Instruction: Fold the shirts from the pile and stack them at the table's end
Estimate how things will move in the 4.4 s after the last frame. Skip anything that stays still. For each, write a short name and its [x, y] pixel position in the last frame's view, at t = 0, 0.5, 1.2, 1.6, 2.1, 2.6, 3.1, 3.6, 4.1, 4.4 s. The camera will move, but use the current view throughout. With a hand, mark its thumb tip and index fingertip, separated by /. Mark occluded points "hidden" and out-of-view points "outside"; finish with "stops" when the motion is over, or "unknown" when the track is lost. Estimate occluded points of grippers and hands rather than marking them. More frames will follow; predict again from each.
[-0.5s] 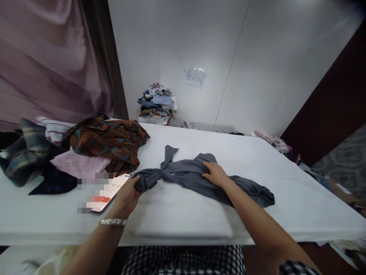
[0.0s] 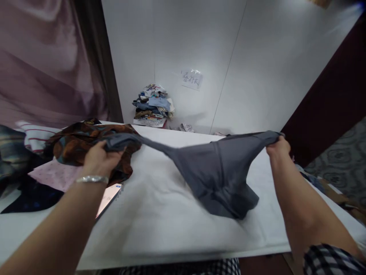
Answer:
gray long-sleeved shirt: [214, 170] [212, 178] [213, 175] [189, 178] [191, 178] [191, 186] [186, 190] [191, 183] [195, 176] [195, 176]
left hand: [111, 139]/[117, 129] [187, 145]/[185, 142] [189, 184]/[193, 189] unknown

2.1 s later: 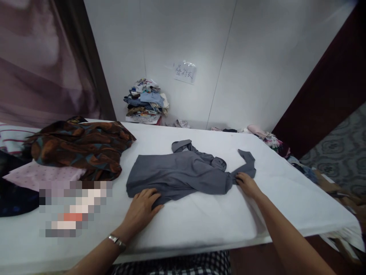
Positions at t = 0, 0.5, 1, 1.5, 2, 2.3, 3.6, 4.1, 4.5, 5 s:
gray long-sleeved shirt: [183, 174] [182, 183] [179, 186] [183, 180] [187, 172] [186, 172] [182, 168] [188, 168] [189, 179] [193, 179]
left hand: [160, 202]/[161, 196] [151, 197]/[151, 198] [147, 162]/[145, 162] [162, 150]/[161, 149] [154, 207]/[157, 194] [151, 201]/[154, 199] unknown
right hand: [237, 179]/[235, 178] [248, 173]/[248, 176] [210, 159]/[211, 157] [224, 153]/[224, 152] [261, 197]/[255, 191] [271, 187]/[268, 185] [228, 154]/[228, 152] [245, 166]/[244, 170] [242, 185]/[243, 189] [241, 186]/[245, 192]

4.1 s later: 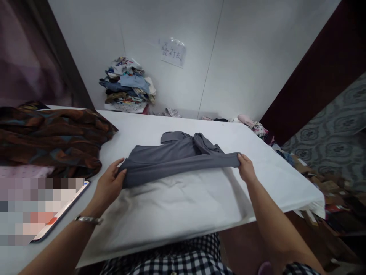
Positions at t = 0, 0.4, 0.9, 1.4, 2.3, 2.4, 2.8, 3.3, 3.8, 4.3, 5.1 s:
gray long-sleeved shirt: [177, 160] [179, 171] [183, 171] [183, 172] [188, 173] [187, 173] [184, 173] [186, 172] [179, 173] [176, 171] [183, 171]
right hand: [235, 156]/[233, 160] [231, 173]/[232, 177] [230, 174]/[233, 179] [229, 175]/[230, 177] [229, 173]/[228, 178] [229, 173]/[228, 178] [229, 173]/[228, 178] [228, 173]/[227, 176] [229, 174]/[228, 176] [231, 175]/[229, 171] [231, 175]/[229, 173]

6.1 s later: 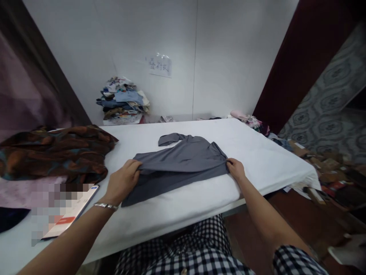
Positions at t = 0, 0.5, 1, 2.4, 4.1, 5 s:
gray long-sleeved shirt: [180, 166] [181, 167] [185, 166] [180, 168] [170, 174] [175, 171]
left hand: [140, 172]/[144, 168] [130, 184]/[137, 178] [132, 195]/[135, 185] [133, 193]/[128, 198] [143, 155]/[144, 156] [140, 163]/[144, 164]
right hand: [228, 163]/[225, 161] [229, 164]/[227, 163] [229, 164]/[228, 163] [230, 166]/[226, 166] [183, 115]/[184, 116] [227, 138]/[229, 139]

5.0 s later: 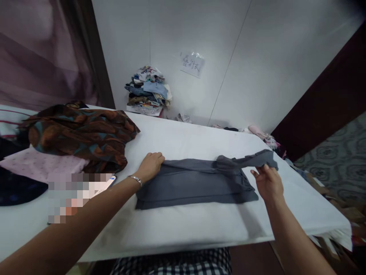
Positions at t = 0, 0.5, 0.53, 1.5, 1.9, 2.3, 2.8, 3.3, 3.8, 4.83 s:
left hand: [160, 162]/[163, 164] [161, 176]/[163, 178] [161, 177]/[163, 179] [185, 198]/[181, 179] [169, 203]/[169, 203] [157, 166]/[154, 175] [160, 176]/[158, 172] [157, 182]/[162, 180] [158, 166]/[154, 160] [154, 165]/[153, 163]
right hand: [265, 164]/[266, 166] [278, 179]/[279, 183] [276, 179]/[277, 184] [223, 163]/[215, 157] [228, 166]/[223, 166] [233, 166]/[228, 164] [228, 167]/[224, 164] [229, 166]/[225, 164] [226, 168]/[223, 164] [224, 166]/[224, 168]

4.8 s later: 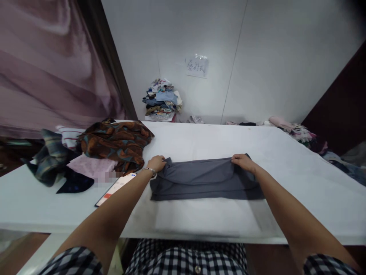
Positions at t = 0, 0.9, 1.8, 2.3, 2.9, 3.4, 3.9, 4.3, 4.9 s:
gray long-sleeved shirt: [206, 180] [207, 181] [203, 178] [204, 178] [202, 177] [201, 178] [214, 180] [217, 180] [218, 180]
right hand: [232, 161]/[232, 163] [237, 158]/[237, 159] [246, 161]/[243, 159] [244, 162]/[242, 161] [241, 159]/[239, 154] [222, 169]/[225, 161] [210, 177]/[211, 168] [211, 178]/[210, 170] [213, 176]/[210, 172]

